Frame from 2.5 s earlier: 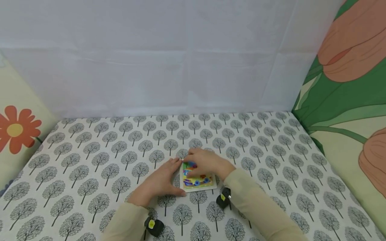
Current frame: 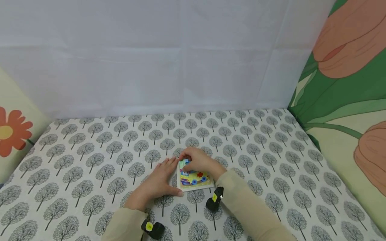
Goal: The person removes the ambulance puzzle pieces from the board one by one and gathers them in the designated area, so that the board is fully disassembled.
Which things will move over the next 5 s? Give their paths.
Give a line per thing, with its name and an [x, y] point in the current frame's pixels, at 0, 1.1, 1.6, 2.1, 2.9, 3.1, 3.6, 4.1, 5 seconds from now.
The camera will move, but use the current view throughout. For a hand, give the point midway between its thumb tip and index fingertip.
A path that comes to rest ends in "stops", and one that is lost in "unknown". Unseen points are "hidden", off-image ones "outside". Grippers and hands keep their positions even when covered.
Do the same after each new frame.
green and blue corner puzzle piece: [183, 163] [183, 162] [185, 157] [195, 155] [212, 154] [215, 156] [215, 158] [215, 158] hidden
right hand: [169, 164] [169, 164] [170, 156] [179, 151] [198, 149] [200, 150] [200, 153] [200, 154] [193, 147]

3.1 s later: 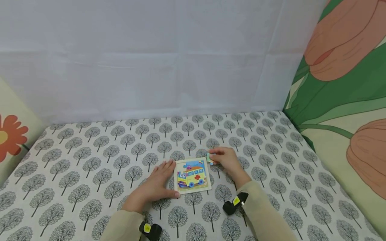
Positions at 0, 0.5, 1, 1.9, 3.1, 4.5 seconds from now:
right hand: [197, 153] [197, 156] [197, 156] [190, 150] [174, 163] [173, 165]

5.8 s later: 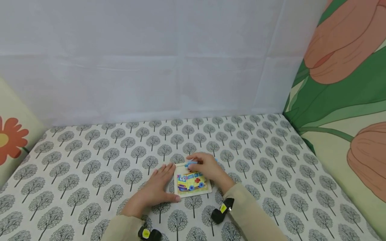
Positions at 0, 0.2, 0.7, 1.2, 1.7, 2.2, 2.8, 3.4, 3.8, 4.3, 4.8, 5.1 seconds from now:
blue edge puzzle piece with red siren: [191, 164] [194, 165] [201, 162] [217, 160] [221, 162] [221, 162] [223, 162] stops
right hand: [175, 162] [178, 161] [189, 156] [204, 155] [208, 156] [207, 157] [210, 157] [207, 153] [197, 156] [190, 160] [183, 166] [183, 168]

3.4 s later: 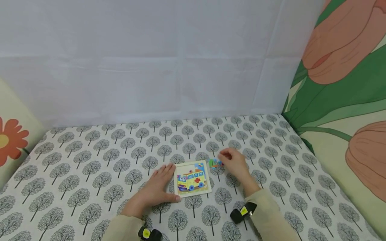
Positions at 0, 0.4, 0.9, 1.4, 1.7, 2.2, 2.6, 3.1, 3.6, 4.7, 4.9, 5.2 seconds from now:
blue corner puzzle piece with orange patch: [200, 166] [200, 166] [200, 166] [199, 167] [200, 167] [199, 167] [199, 166] [200, 165] [202, 164] [219, 160] [224, 159] [231, 158]
right hand: [206, 154] [196, 156] [190, 160] [183, 166] [183, 168] [183, 168] [183, 168] [183, 167] [184, 164] [205, 157] [209, 155] [216, 155]

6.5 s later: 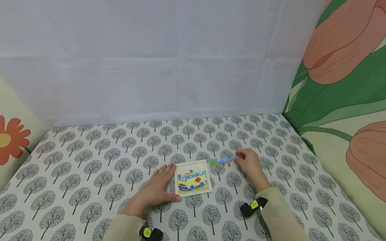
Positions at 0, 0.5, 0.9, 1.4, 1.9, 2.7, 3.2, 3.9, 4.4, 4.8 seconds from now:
right hand: [222, 154] [216, 149] [204, 154] [188, 160] [174, 169] [166, 178] stops

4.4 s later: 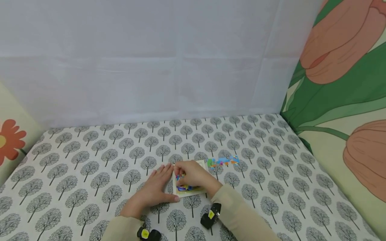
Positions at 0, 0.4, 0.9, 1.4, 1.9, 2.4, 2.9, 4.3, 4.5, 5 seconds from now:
puzzle piece with ambulance windshield: [179, 177] [179, 178] [180, 177] [187, 168] [201, 166] [212, 173] [212, 174] [211, 177] [211, 177] hidden
right hand: [165, 179] [165, 180] [165, 178] [171, 164] [187, 163] [197, 169] [198, 171] [194, 163] [189, 164] [178, 171]

